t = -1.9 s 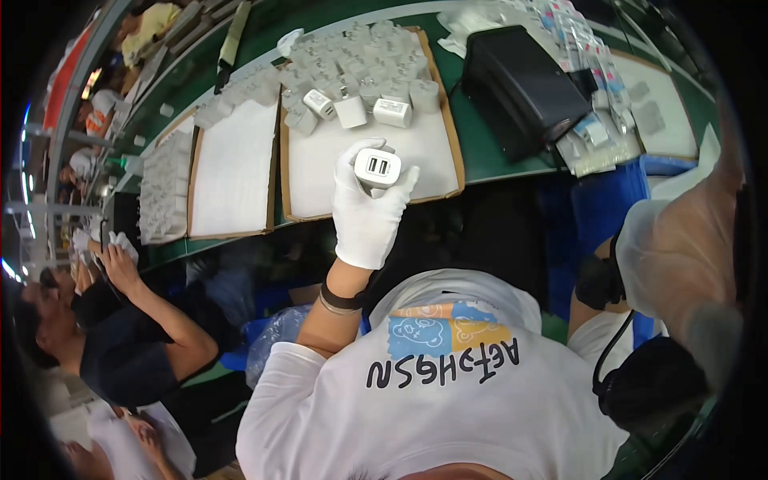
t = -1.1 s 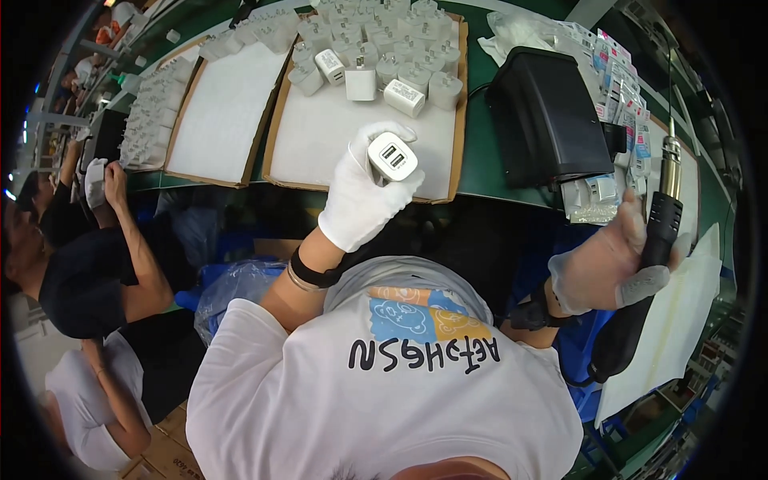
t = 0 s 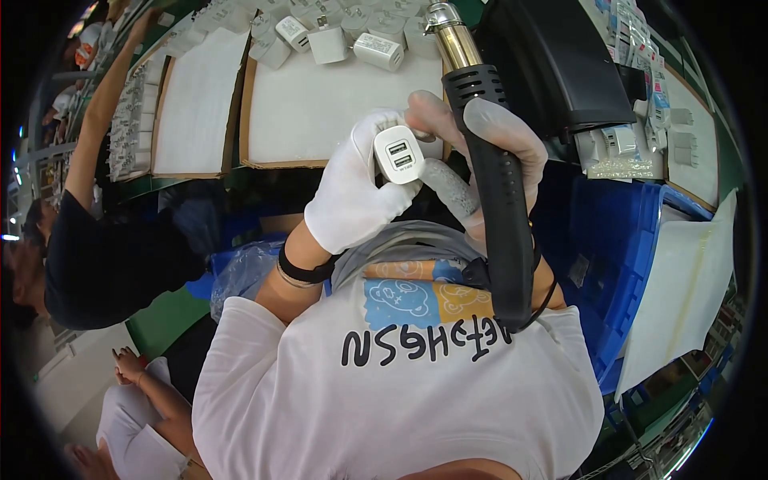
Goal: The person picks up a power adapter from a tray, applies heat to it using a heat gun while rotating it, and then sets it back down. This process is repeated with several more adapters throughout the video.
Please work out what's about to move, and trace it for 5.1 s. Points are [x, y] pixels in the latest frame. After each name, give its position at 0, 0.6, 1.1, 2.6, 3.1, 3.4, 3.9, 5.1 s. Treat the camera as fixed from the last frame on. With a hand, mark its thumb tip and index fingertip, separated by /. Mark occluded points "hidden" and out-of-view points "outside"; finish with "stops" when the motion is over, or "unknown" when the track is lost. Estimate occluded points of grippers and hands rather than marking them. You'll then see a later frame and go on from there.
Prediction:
white dual-USB power adapter: [398, 155] [359, 153] [338, 143] [350, 131] [360, 138] [356, 145] [367, 146] [337, 110]
black heat gun with metal nozzle: [494, 156] [513, 157] [535, 161] [677, 211] [676, 209] [676, 204] [675, 206] [683, 212]
left hand: [412, 185]/[418, 130] [379, 174]/[374, 132] [370, 163]/[347, 119] [384, 134]/[359, 99] [394, 137]/[374, 106] [395, 147]/[373, 121] [389, 145]/[368, 117] [361, 124]/[326, 85]
right hand: [460, 228]/[480, 113] [475, 191]/[511, 115] [494, 178]/[535, 125] [686, 245]/[669, 219] [679, 233]/[673, 199] [677, 233]/[677, 207] [675, 236]/[676, 202] [678, 247]/[680, 230]

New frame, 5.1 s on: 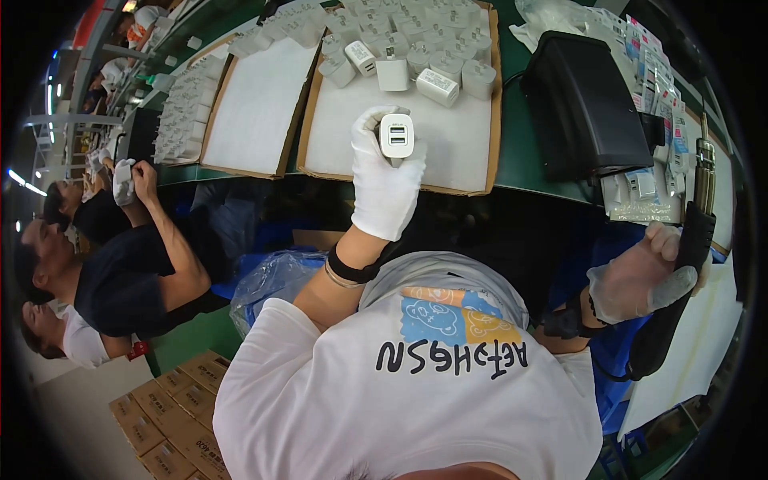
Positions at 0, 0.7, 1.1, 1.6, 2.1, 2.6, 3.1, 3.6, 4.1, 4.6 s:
white dual-USB power adapter: [397, 136] [425, 142] [431, 144] [419, 136] [413, 121] [413, 122] [423, 121] [437, 131] [435, 137] [427, 141]
black heat gun with metal nozzle: [692, 246] [687, 240] [692, 236] [693, 241] [695, 240] [719, 203] [684, 146] [684, 141] [681, 134] [679, 132]
left hand: [418, 151]/[391, 111] [443, 160]/[419, 118] [450, 162]/[427, 119] [440, 151]/[421, 111] [443, 136]/[413, 98] [438, 137]/[409, 96] [440, 142]/[418, 94] [456, 152]/[440, 103] [458, 157]/[445, 107] [450, 159]/[441, 110]
right hand: [687, 278]/[689, 263] [685, 258]/[693, 248] [685, 255]/[697, 245] [691, 259]/[696, 248] [693, 270]/[698, 242] [720, 237]/[715, 195] [691, 153]/[700, 136] [686, 149]/[698, 137] [682, 141]/[685, 141] [684, 136]/[685, 150]

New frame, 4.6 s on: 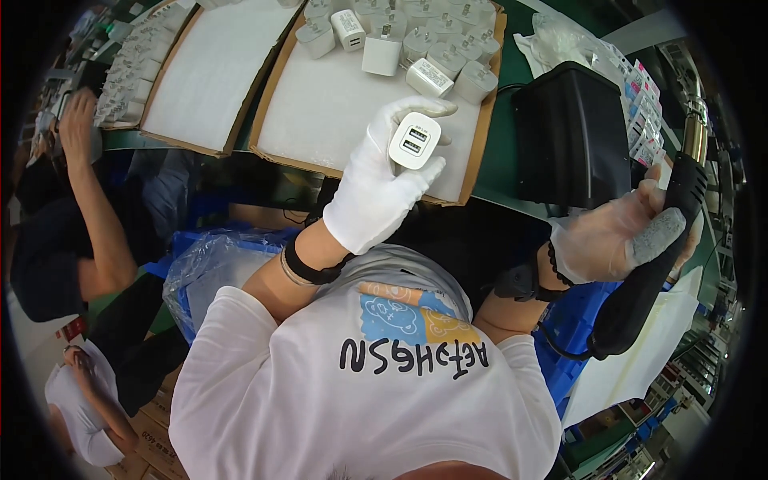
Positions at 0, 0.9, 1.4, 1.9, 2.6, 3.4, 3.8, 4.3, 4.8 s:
white dual-USB power adapter: [414, 142] [393, 121] [386, 116] [432, 110] [479, 152] [329, 74] [337, 84] [342, 89] [348, 92]
black heat gun with metal nozzle: [678, 210] [673, 216] [668, 226] [663, 277] [657, 313] [660, 264] [681, 253] [656, 199] [649, 191]
left hand: [435, 166]/[438, 111] [420, 145]/[413, 87] [417, 141]/[406, 81] [455, 140]/[459, 74] [491, 186]/[506, 113] [366, 88]/[336, 53] [365, 100]/[342, 66] [373, 105]/[349, 68] [379, 110]/[355, 71]
right hand: [680, 214]/[678, 227] [671, 222]/[685, 218] [670, 228]/[689, 223] [665, 286]/[676, 273] [647, 316]/[667, 313] [646, 287]/[670, 274] [669, 262]/[692, 252] [643, 190]/[671, 191] [634, 188]/[666, 189]

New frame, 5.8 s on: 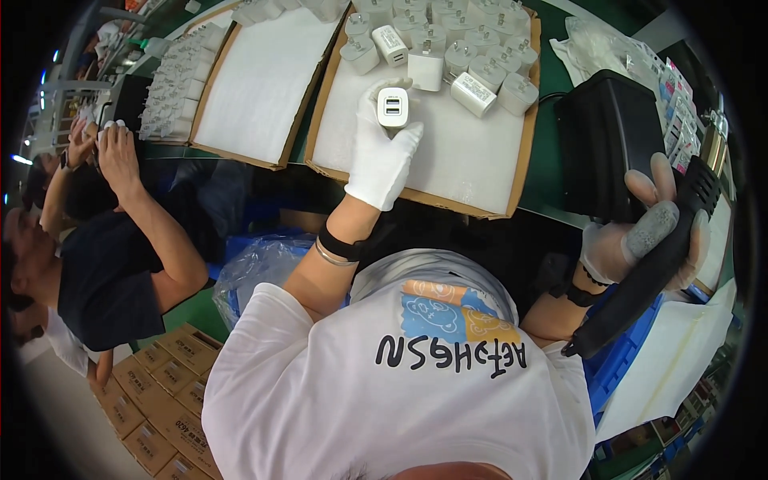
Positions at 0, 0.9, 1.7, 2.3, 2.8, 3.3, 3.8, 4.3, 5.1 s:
white dual-USB power adapter: [425, 71] [425, 71] hidden hidden [478, 150] [422, 159] [426, 168] [431, 175] [429, 179]
black heat gun with metal nozzle: [685, 218] [682, 223] [680, 231] [681, 228] [686, 236] [684, 285] [661, 294] [594, 291] [588, 254]
left hand: [417, 131]/[399, 86] [423, 93]/[404, 55] [439, 68]/[432, 58] [484, 143]/[481, 113] [474, 169]/[481, 146] [447, 193]/[431, 134] [446, 198]/[437, 144] [446, 205]/[442, 151] [442, 209]/[442, 152]
right hand: [674, 213]/[700, 212] [662, 211]/[699, 222] [669, 218]/[694, 213] [671, 213]/[693, 202] [680, 221]/[703, 211] [684, 300]/[691, 290] [681, 323]/[690, 285] [632, 330]/[624, 265] [615, 274]/[613, 217]

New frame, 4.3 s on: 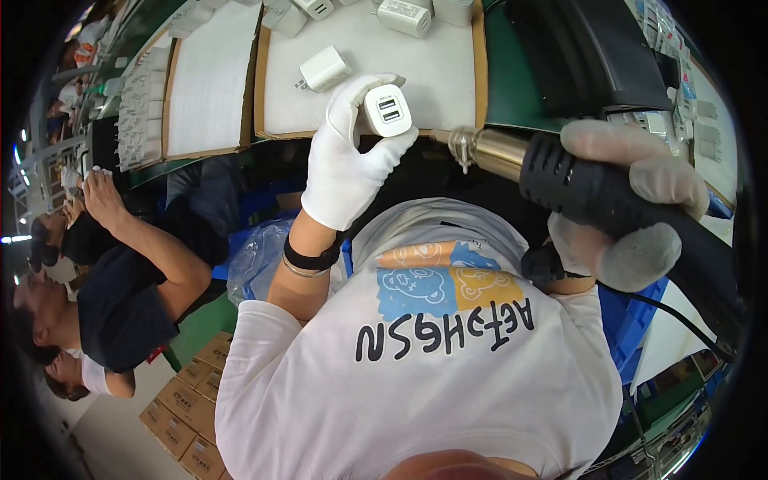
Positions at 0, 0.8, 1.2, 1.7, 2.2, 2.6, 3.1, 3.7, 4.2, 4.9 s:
black heat gun with metal nozzle: [606, 196] [584, 144] [582, 143] [585, 134] [588, 136] [576, 124] [581, 134] [573, 117] [579, 118] [574, 110]
right hand: [669, 244]/[638, 156] [629, 162]/[604, 93] [628, 153]/[604, 91] [629, 148]/[606, 90] [627, 136]/[599, 84] [621, 122]/[591, 76] [627, 124]/[595, 84] [619, 104]/[586, 72] [623, 98]/[593, 71] [620, 108]/[590, 67]

